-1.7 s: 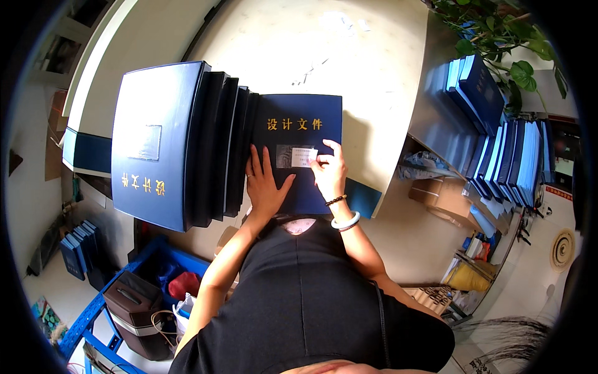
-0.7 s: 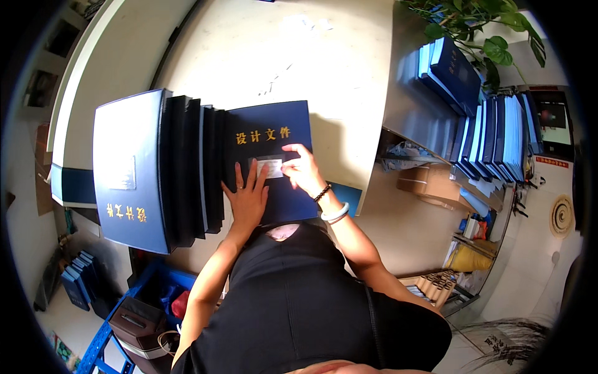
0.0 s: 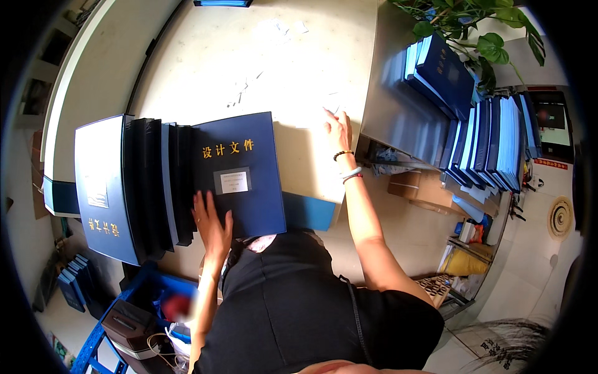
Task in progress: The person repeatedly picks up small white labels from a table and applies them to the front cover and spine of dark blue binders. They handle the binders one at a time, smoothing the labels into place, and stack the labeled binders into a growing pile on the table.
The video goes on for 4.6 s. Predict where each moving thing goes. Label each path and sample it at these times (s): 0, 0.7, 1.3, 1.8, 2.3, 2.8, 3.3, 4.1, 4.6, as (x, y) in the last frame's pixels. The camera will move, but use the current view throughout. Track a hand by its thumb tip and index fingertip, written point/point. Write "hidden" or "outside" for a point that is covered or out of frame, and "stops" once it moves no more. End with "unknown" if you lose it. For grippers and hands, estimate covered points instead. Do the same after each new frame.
dark blue binder with gold lettering: (237, 176) (236, 176) (236, 175) (236, 175) (236, 174) (250, 164) (264, 162) stops
white rectangular cover label: (234, 182) (232, 179) (231, 179) (231, 180) (232, 178) (263, 169) hidden hidden hidden
narrow white spine label: hidden hidden hidden hidden hidden (327, 109) (253, 176) (259, 188) (261, 191)
left hand: (227, 212)/(210, 191) (210, 219)/(205, 217) (211, 218)/(203, 216) (211, 218)/(204, 216) (211, 224)/(212, 216) (238, 230)/(221, 212) (283, 232)/(249, 208) (287, 233)/(248, 217) (287, 234)/(248, 218)
right hand: (326, 123)/(324, 110) (335, 124)/(333, 112) (339, 114)/(339, 104) (323, 130)/(320, 118) (323, 118)/(323, 110) (323, 102)/(320, 96) (247, 164)/(243, 153) (256, 174)/(256, 168) (263, 174)/(267, 173)

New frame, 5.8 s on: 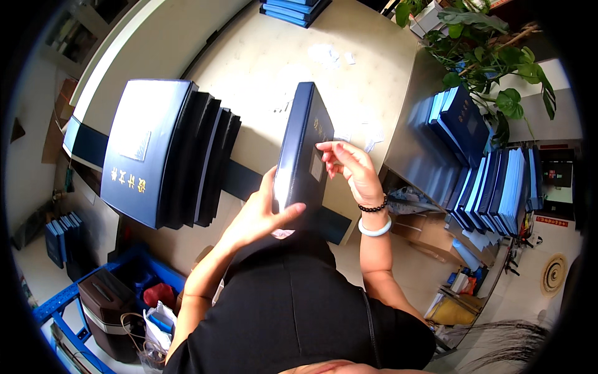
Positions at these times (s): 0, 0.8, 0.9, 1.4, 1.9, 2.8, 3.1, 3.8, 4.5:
dark blue binder with gold lettering: (304, 154) (347, 103) (360, 82) (361, 25) (353, 25) stops
dark blue binder with gold lettering: (145, 150) (145, 150) (145, 150) (145, 150) (139, 143) (145, 143) (160, 151) (131, 159) (137, 171)
white rectangular cover label: (317, 165) (352, 107) (365, 85) (363, 23) (355, 24) (358, 20) stops
left hand: (301, 208)/(276, 168) (297, 136)/(295, 112) (288, 117)/(296, 99) (240, 186)/(239, 154) (175, 171)/(141, 152) (173, 179)/(153, 150) (185, 197)/(173, 167) (166, 214)/(132, 182) (146, 242)/(156, 240)
right hand: (339, 147)/(320, 149) (360, 156)/(354, 141) (371, 134)/(366, 123) (373, 40)/(375, 40) (363, 45)/(376, 44) (322, 67)/(332, 52) (244, 74)/(242, 61) (176, 217)/(173, 204) (208, 170)/(208, 139)

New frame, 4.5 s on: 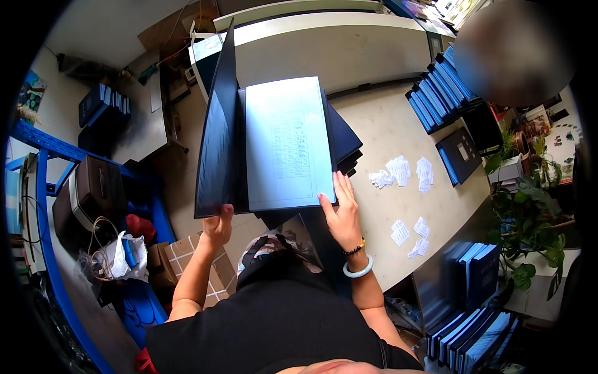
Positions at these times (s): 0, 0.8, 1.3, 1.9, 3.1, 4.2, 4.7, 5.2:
dark blue binder with gold lettering: (266, 145) (288, 146) stops
small white printed label: hidden (426, 247) (422, 247) (420, 228) (442, 236) stops
left hand: (223, 204)/(228, 207) (265, 201)/(279, 169) (268, 201)/(276, 167) (263, 197)/(273, 167) (267, 198)/(275, 168) stops
right hand: (321, 195)/(335, 173) (383, 238)/(382, 236) (406, 246)/(410, 244) (411, 228)/(421, 231) (389, 238)/(399, 231) (400, 235)/(403, 234) (403, 234)/(407, 232) (391, 236)/(398, 235)

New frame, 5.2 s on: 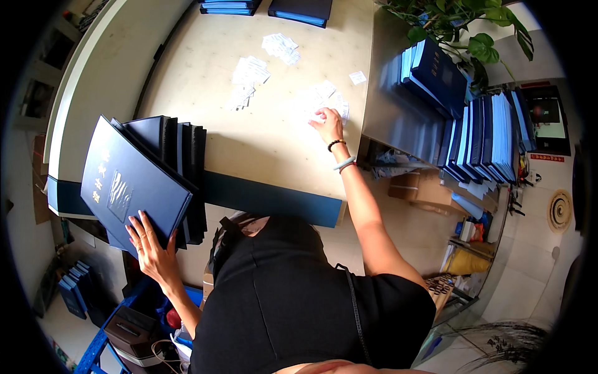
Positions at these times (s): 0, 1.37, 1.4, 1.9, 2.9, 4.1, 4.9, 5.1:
white rectangular cover label: hidden hidden hidden (308, 125) (140, 146) (142, 178) (138, 185) (140, 189)
left hand: (169, 229)/(141, 213) (169, 228)/(141, 213) (169, 228)/(141, 213) (171, 229)/(143, 212) (208, 213)/(171, 200) (170, 208)/(129, 200) stops
right hand: (310, 124)/(316, 116) (320, 119)/(327, 117) (323, 117)/(330, 114) (300, 129)/(310, 124) (145, 143)/(136, 124) (139, 168)/(132, 147) (139, 174)/(126, 154) (138, 176)/(124, 160)

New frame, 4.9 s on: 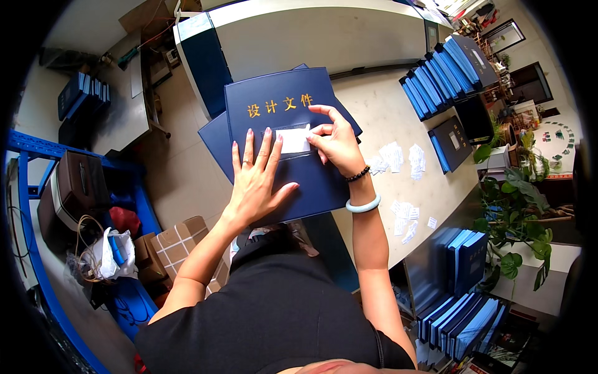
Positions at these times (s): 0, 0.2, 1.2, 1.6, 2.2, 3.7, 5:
dark blue binder with gold lettering: (285, 144) (283, 144) (289, 147) (286, 146) (285, 146) (267, 139) (279, 138)
white rectangular cover label: (293, 140) (292, 144) (287, 137) (284, 137) (284, 137) (262, 130) (298, 147)
narrow white spine label: hidden hidden hidden hidden (401, 226) (402, 230) (377, 149)
left hand: (294, 184)/(279, 137) (292, 186)/(279, 140) (285, 170)/(288, 135) (287, 174)/(295, 142) (284, 172)/(296, 142) (233, 163)/(216, 135) (237, 202)/(216, 145)
right hand: (308, 138)/(312, 112) (306, 139)/(305, 113) (379, 178)/(381, 172) (404, 237)/(410, 237) (395, 226)/(403, 228) (399, 232)/(406, 232) (393, 142)/(395, 118)

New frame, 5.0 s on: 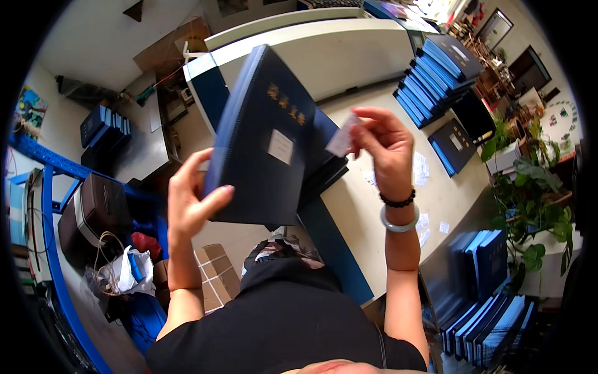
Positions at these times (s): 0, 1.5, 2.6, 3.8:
dark blue binder with gold lettering: (264, 140) (292, 130) stops
narrow white spine label: (343, 137) (283, 154) (283, 165) (284, 176)
left hand: (232, 189)/(218, 150) (289, 203)/(269, 154) (292, 203)/(270, 153) (295, 205)/(273, 154)
right hand: (355, 129)/(353, 109) (290, 137)/(287, 125) (291, 141)/(296, 140) (290, 152)/(299, 152)

